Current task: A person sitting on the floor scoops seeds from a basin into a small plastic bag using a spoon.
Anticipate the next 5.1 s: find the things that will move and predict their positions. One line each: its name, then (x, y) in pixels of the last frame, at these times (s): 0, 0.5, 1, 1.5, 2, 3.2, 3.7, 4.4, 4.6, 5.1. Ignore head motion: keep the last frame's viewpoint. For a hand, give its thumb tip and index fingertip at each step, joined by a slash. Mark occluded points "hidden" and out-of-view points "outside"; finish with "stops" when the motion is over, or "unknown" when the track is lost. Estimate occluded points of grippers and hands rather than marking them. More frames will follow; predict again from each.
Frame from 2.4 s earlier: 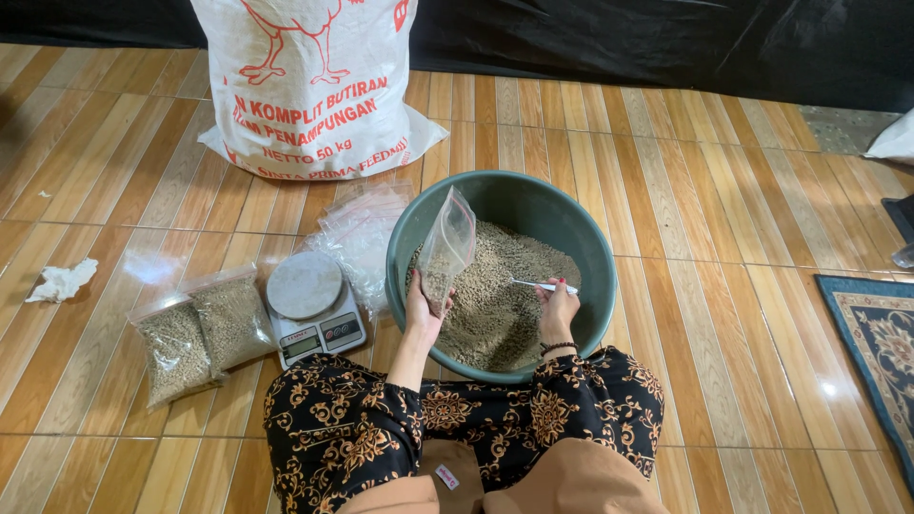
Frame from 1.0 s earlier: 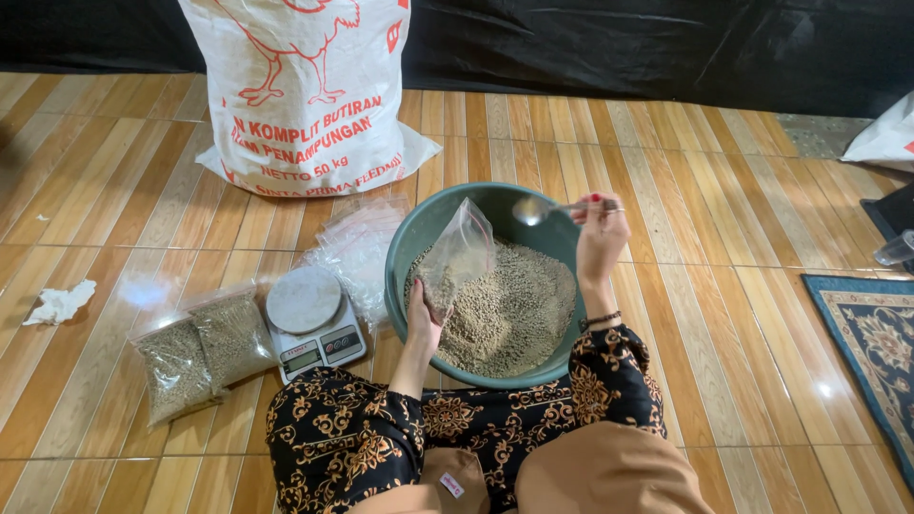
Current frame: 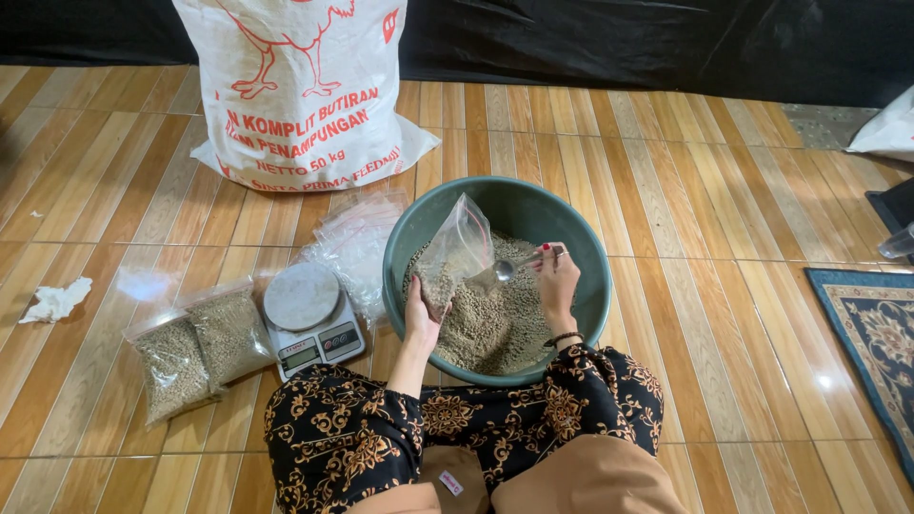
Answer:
metal spoon: (526, 261) (527, 283) (517, 263) (530, 289) (519, 264) (517, 265) (562, 287) (558, 279) (552, 284) (544, 284)
right hand: (548, 244)/(537, 252) (533, 272)/(523, 279) (530, 241)/(521, 254) (541, 280)/(529, 283) (531, 240)/(525, 259) (527, 249)/(522, 257) (588, 259)/(576, 277) (586, 264)/(569, 272) (576, 267)/(561, 276) (574, 268)/(557, 277)

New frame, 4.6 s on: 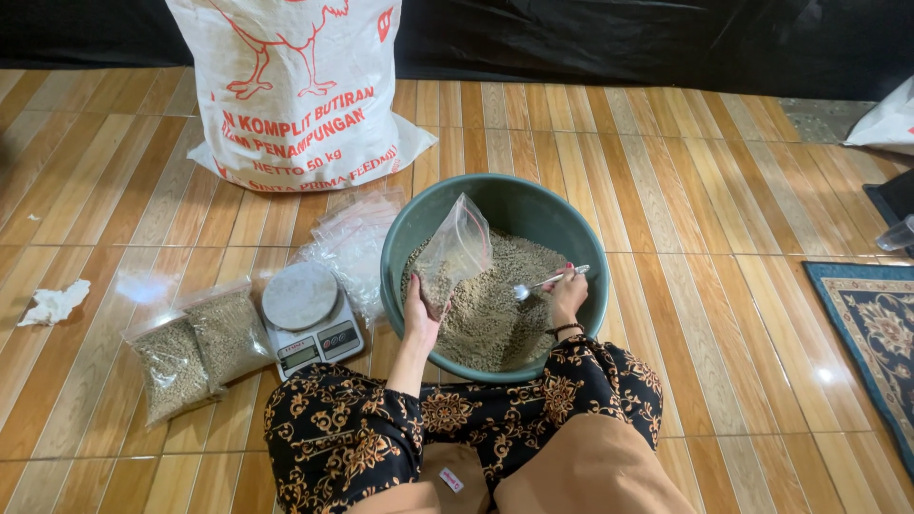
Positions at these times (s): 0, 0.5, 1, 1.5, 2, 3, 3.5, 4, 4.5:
small clear zip bag partly filled with seeds: (453, 254) (453, 252) (460, 253) (454, 259) (469, 273) (422, 254) (418, 257) (429, 252) (445, 249)
metal spoon: (548, 281) (540, 281) (558, 205) (467, 227) (486, 236) (535, 261) (509, 254) (500, 256) (556, 206)
left hand: (412, 272)/(423, 273) (414, 269)/(422, 267) (417, 270)/(416, 271) (423, 272)/(445, 277) (428, 270)/(451, 282) (400, 269)/(429, 264) (399, 272)/(424, 267) (400, 270)/(420, 272) (406, 274)/(410, 270)
right hand: (572, 264)/(557, 273) (570, 265)/(553, 274) (609, 177)/(575, 193) (472, 210)/(464, 211) (488, 199)/(485, 219) (556, 268)/(553, 270) (531, 256)/(523, 254) (521, 251)/(510, 250) (594, 194)/(577, 200)

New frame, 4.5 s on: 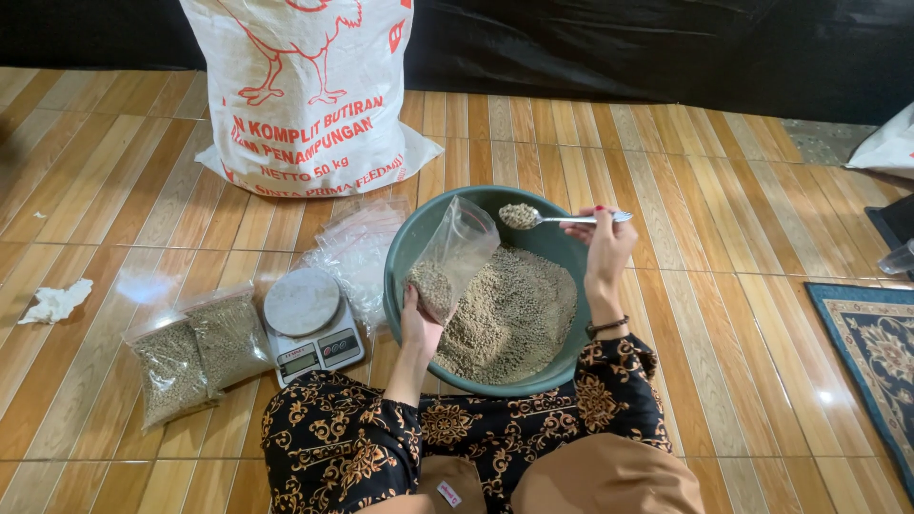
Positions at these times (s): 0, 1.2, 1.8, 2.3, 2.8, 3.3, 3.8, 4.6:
small clear zip bag partly filled with seeds: (450, 258) (420, 261) (426, 259) stops
metal spoon: (563, 218) (530, 276) (529, 265) (564, 275) (557, 288) (527, 316) (505, 270) (546, 291)
right hand: (602, 208)/(584, 213) (560, 277)/(550, 275) (550, 260)/(541, 258) (572, 270)/(570, 279) (557, 282)/(560, 293) (522, 296)/(531, 310) (517, 248)/(510, 257) (545, 280)/(553, 292)

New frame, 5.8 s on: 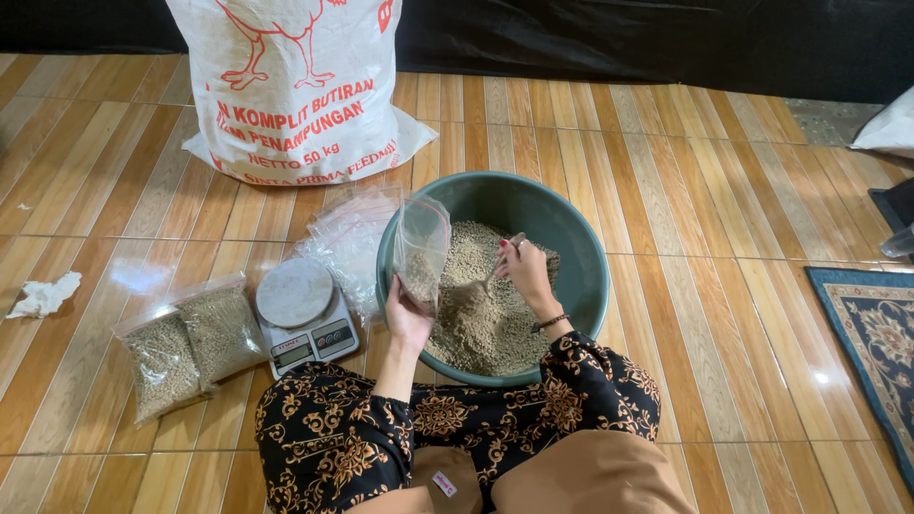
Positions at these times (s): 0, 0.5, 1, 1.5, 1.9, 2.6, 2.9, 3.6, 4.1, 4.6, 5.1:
small clear zip bag partly filled with seeds: (421, 251) (421, 252) (420, 251) (419, 253) (421, 254) (421, 250) (420, 251) (422, 250) (420, 250) (406, 254) (400, 259)
metal spoon: (497, 266) (494, 293) (493, 296) (493, 296) (493, 296) (493, 296) (493, 296) (493, 296) (552, 262) (555, 280) (549, 288)
left hand: (394, 273)/(411, 274) (394, 268)/(411, 271) (392, 270)/(410, 275) (392, 267)/(409, 270) (394, 269)/(409, 272) (397, 275)/(413, 265) (397, 275)/(412, 264) (395, 265)/(412, 271) (393, 268)/(409, 271) (392, 267)/(416, 261) (370, 270)/(407, 262)
right hand: (505, 241)/(498, 256) (494, 273)/(497, 288) (492, 280)/(491, 248) (537, 286)/(539, 257) (579, 286)/(584, 257) (643, 364)/(633, 338) (626, 366)/(616, 341) (495, 286)/(508, 257) (566, 247)/(556, 251) (561, 273)/(558, 279) (552, 273)/(548, 284)

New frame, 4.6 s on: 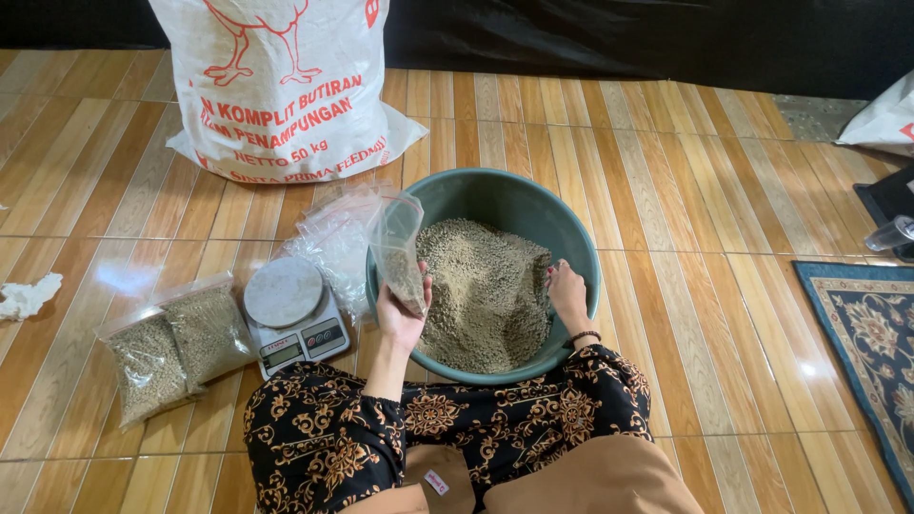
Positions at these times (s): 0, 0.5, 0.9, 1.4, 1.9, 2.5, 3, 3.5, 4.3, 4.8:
small clear zip bag partly filled with seeds: (398, 253) (392, 258) (397, 260) (402, 258) (404, 257) (405, 257) (410, 255) (415, 250) (430, 251) (447, 251)
metal spoon: (548, 277) (542, 285) (519, 291) (502, 243) (538, 261) (544, 273) (540, 277) (540, 278) (547, 269) (564, 223)
left hand: (384, 267)/(409, 260) (362, 269)/(400, 261) (372, 270)/(400, 270) (375, 268)/(401, 270) (376, 268)/(401, 272) (376, 268)/(402, 273) (379, 267)/(404, 272) (383, 266)/(408, 269) (391, 256)/(416, 261) (398, 261)/(413, 264)
right hand: (554, 270)/(551, 277) (545, 270)/(541, 282) (538, 264)/(528, 271) (539, 226)/(527, 229) (577, 254)/(567, 259) (577, 263)/(566, 267) (568, 265)/(558, 270) (565, 263)/(557, 270) (578, 257)/(564, 262) (620, 206)/(600, 212)

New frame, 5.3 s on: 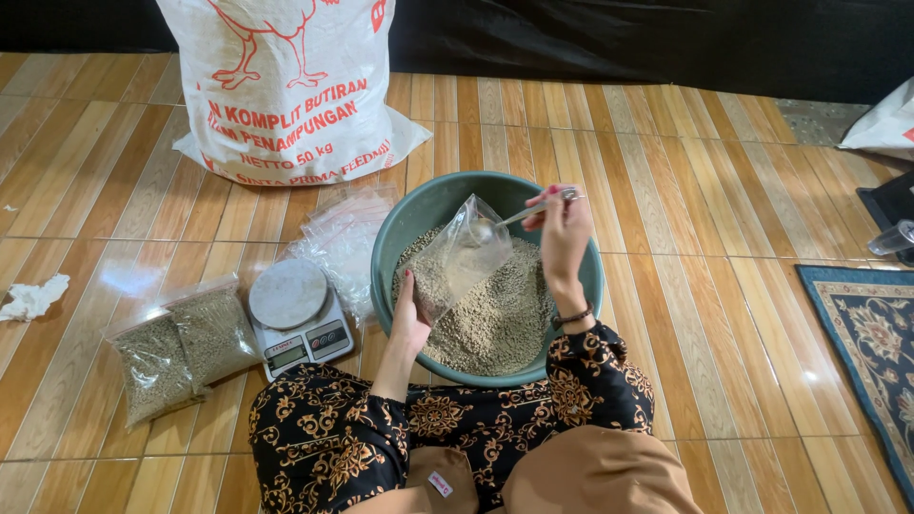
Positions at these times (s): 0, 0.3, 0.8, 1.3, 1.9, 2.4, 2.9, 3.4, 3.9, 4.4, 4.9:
small clear zip bag partly filled with seeds: (457, 258) (451, 254) (434, 254) (435, 253) (436, 254) (437, 254) (438, 253) (443, 253) (450, 251) (450, 252) (434, 255)
metal spoon: (520, 214) (521, 206) (539, 253) (540, 266) (539, 281) (537, 284) (537, 284) (558, 259) (561, 212) (504, 226) (551, 204)
left hand: (409, 259)/(409, 269) (405, 265)/(419, 269) (394, 264)/(416, 265) (394, 266)/(415, 264) (395, 267)/(415, 264) (394, 268)/(416, 265) (394, 267)/(414, 265) (396, 268)/(416, 266) (401, 270)/(418, 267) (402, 271)/(418, 267) (391, 269)/(415, 269)
right hand: (556, 186)/(541, 197) (548, 191)/(534, 197) (564, 239)/(555, 242) (564, 250)/(556, 256) (567, 261)/(557, 268) (565, 262)/(553, 271) (564, 264)/(553, 271) (594, 246)/(578, 252) (623, 195)/(600, 201) (529, 214)/(517, 221) (621, 205)/(599, 204)

